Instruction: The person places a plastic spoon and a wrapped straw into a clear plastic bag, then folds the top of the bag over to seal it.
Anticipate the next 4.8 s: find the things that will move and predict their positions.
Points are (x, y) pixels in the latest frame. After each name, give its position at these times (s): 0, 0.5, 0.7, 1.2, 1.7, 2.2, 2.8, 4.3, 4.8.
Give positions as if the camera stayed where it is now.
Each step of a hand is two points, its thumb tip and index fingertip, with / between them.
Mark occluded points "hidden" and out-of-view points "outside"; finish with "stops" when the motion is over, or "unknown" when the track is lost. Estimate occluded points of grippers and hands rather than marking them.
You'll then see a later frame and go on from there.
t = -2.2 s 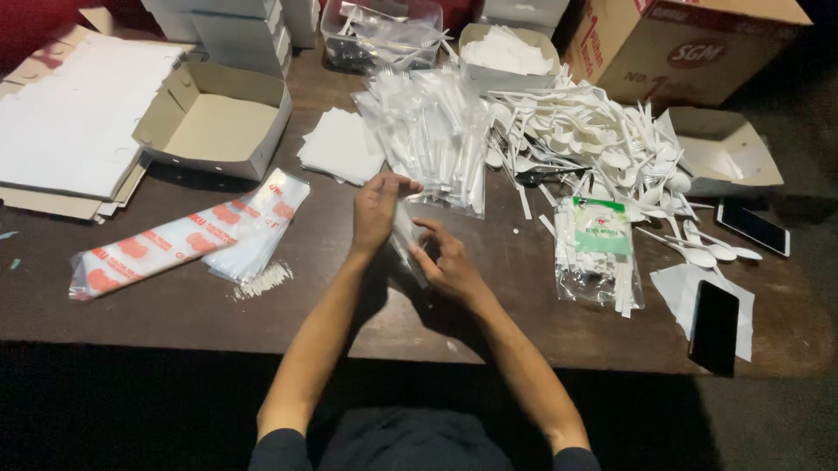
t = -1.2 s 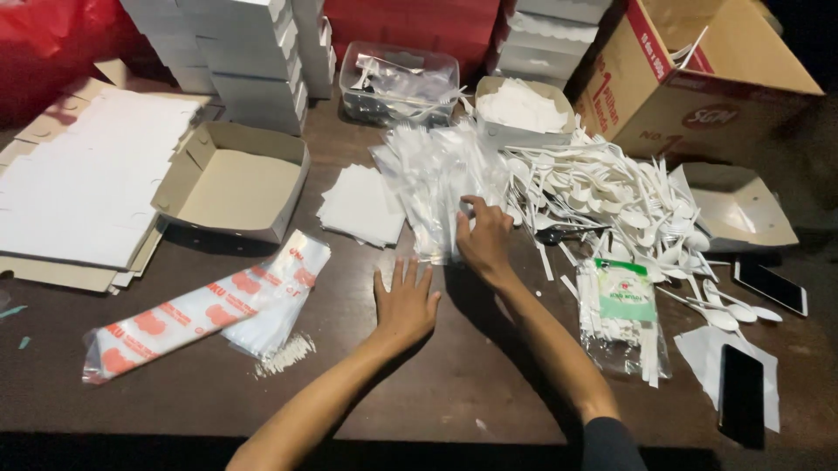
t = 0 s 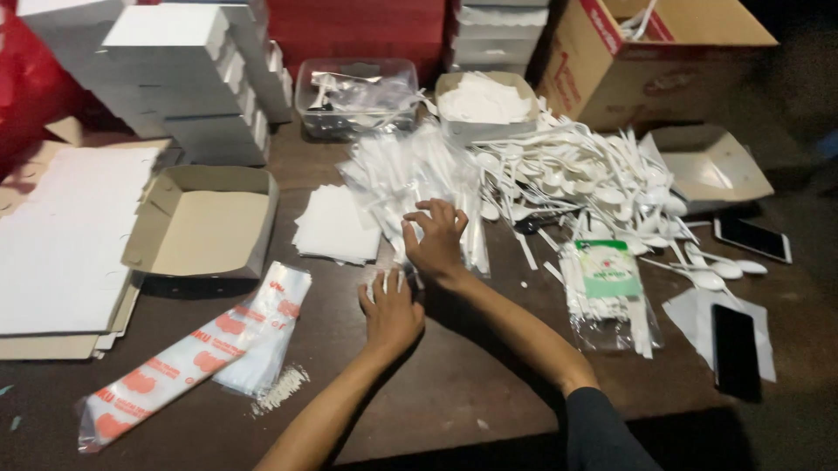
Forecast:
white plastic spoon: (689, 273) (689, 273) (689, 273) (689, 273) (672, 271) (637, 288) (441, 321) (423, 353) (423, 353)
left hand: (418, 305)/(407, 281) (460, 304)/(451, 290) (533, 325)/(527, 313) (633, 343)/(631, 300) (640, 341)/(636, 297) (622, 288)/(615, 266) (441, 287)/(437, 278) (568, 313)/(560, 265) (570, 308)/(561, 261)
right hand: (404, 223)/(407, 222) (558, 275)/(559, 277) (630, 292)/(628, 295) (669, 297)/(689, 288) (660, 269)/(668, 266) (633, 282)/(637, 280) (466, 363)/(464, 342) (629, 227)/(631, 225) (642, 205)/(651, 187)

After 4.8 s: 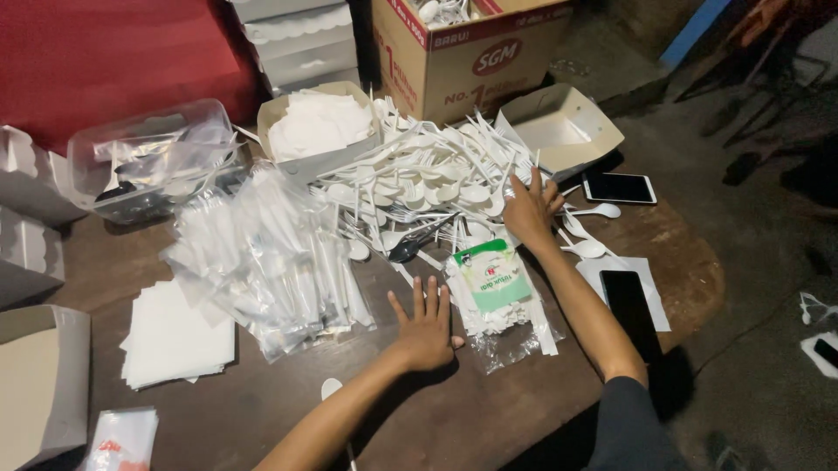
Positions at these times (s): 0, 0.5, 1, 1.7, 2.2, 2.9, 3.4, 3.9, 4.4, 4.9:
white plastic spoon: (342, 421) (342, 421) (342, 421) (343, 398) (362, 415) (355, 422) (359, 427) (341, 420) (331, 417) (340, 416)
white plastic fork: hidden (520, 205) (507, 272) (396, 391) (387, 432) (359, 431) (364, 434) (346, 424) (335, 417) (346, 414)
left hand: (463, 343)/(444, 292) (464, 344)/(443, 291) (462, 347)/(435, 284) (336, 393)/(336, 375) (323, 410)/(318, 395) (308, 413)/(308, 410) (321, 418)/(320, 406) (313, 428)/(305, 416) (303, 435)/(291, 421) (231, 422)/(222, 411)
right hand: (509, 200)/(513, 178) (503, 203)/(510, 200) (486, 265)/(491, 272) (385, 383)/(388, 362) (326, 424)/(338, 394) (327, 446)/(325, 429) (328, 453)/(333, 442) (330, 454)/(331, 442) (336, 442)/(330, 434) (273, 403)/(283, 389)

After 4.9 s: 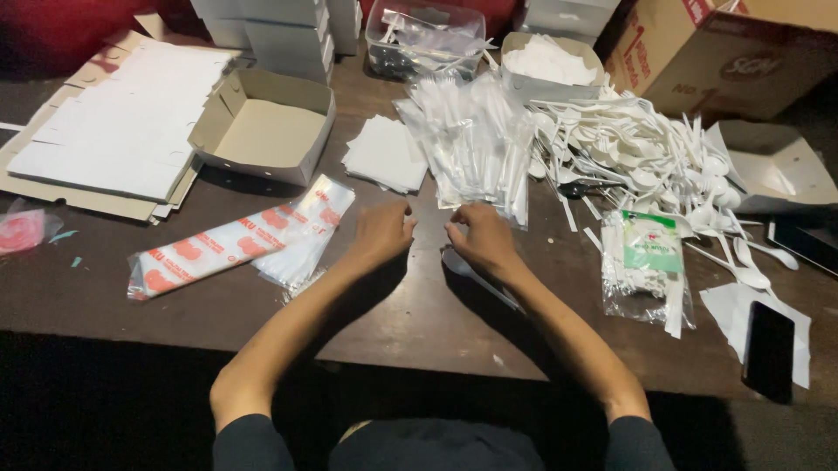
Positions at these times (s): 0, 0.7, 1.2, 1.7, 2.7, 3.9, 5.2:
white plastic spoon: (477, 276) (477, 276) (477, 276) (477, 276) (491, 285) (491, 276) hidden
white paper napkin: (385, 153) (381, 146) (426, 168) (516, 238) (495, 280) (488, 291) (492, 298)
left hand: (413, 221)/(407, 214) (406, 183)/(406, 172) (413, 169)/(418, 156) (492, 216)/(480, 186) (475, 258)/(471, 253) (476, 260)/(467, 252) (486, 281)/(490, 272)
right hand: (447, 226)/(455, 222) (415, 183)/(415, 181) (463, 157)/(459, 157) (568, 232)/(593, 190) (527, 265)/(536, 220) (508, 273)/(504, 256) (502, 288)/(508, 270)

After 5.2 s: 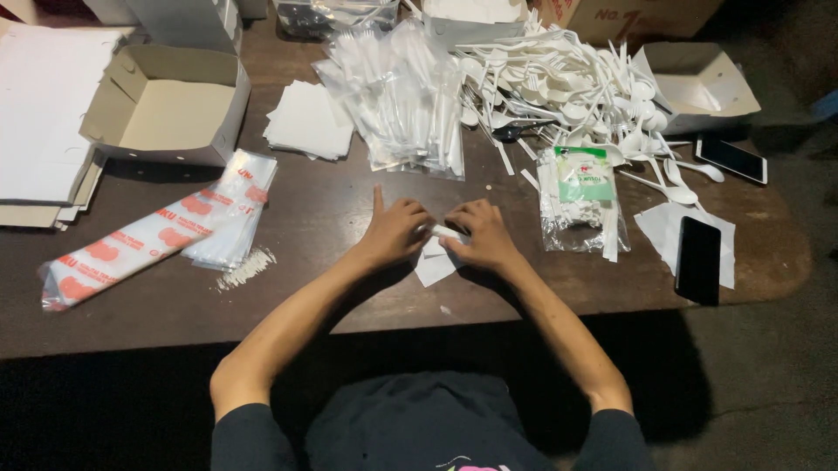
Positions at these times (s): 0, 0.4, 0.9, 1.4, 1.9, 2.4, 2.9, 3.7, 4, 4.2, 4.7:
white paper napkin: (440, 253) (440, 249) (437, 251) (436, 249) (433, 250) (435, 245) (433, 241) (432, 236) (431, 234) (431, 234) (438, 228)

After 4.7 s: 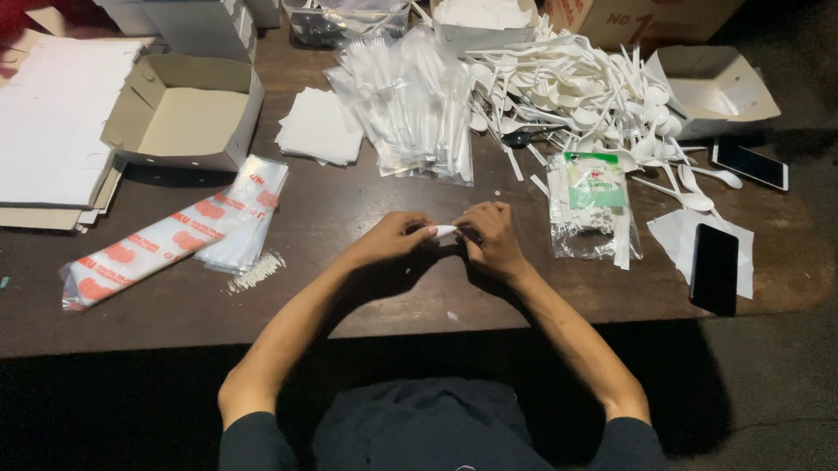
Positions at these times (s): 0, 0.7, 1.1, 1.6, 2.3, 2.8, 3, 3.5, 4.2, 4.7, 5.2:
empty clear plastic bag: hidden hidden hidden hidden hidden (247, 227) (241, 230) (254, 231) (323, 195) (448, 198) (448, 210)
left hand: (436, 234)/(439, 232) (425, 236)/(428, 221) (430, 237)/(428, 226) (434, 237)/(427, 233) (408, 212)/(405, 204) (262, 238)/(253, 227) (248, 253)/(235, 245) (241, 260)/(240, 256) (280, 199)/(286, 206) (458, 211)/(459, 177) (453, 217)/(435, 211)
right hand: (458, 233)/(456, 227) (451, 231)/(451, 223) (455, 236)/(457, 226) (451, 238)/(459, 234) (450, 226)/(457, 221) (382, 231)/(391, 233) (326, 239)/(336, 239) (278, 248)/(275, 238) (370, 201)/(363, 180) (462, 199)/(461, 184) (468, 206)/(474, 176)

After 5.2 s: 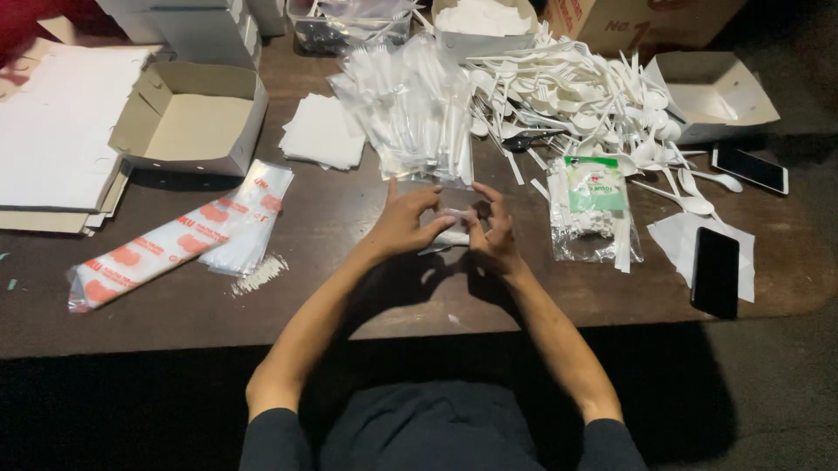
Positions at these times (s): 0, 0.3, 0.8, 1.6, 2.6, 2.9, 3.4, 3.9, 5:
white paper napkin: (446, 239) (446, 239) (446, 239) (446, 239) (446, 239) (446, 239) (419, 238) (417, 240) (527, 170)
empty clear plastic bag: (449, 215) (449, 219) (437, 221) (446, 201) (448, 222) (446, 215) (434, 205) (430, 203) (438, 204)
left hand: (454, 222)/(437, 216) (448, 224)/(441, 204) (426, 212)/(415, 213) (400, 183)/(400, 184) (453, 223)/(447, 210) (442, 206)/(437, 200) (426, 200)/(425, 193) (426, 199)/(426, 195) (433, 205)/(435, 200)
right hand: (469, 211)/(475, 182) (475, 208)/(481, 183) (491, 200)/(496, 179) (501, 195)/(512, 174) (477, 211)/(487, 190) (487, 210)/(486, 187) (422, 237)/(435, 232) (417, 251)/(424, 239) (528, 164)/(550, 147)

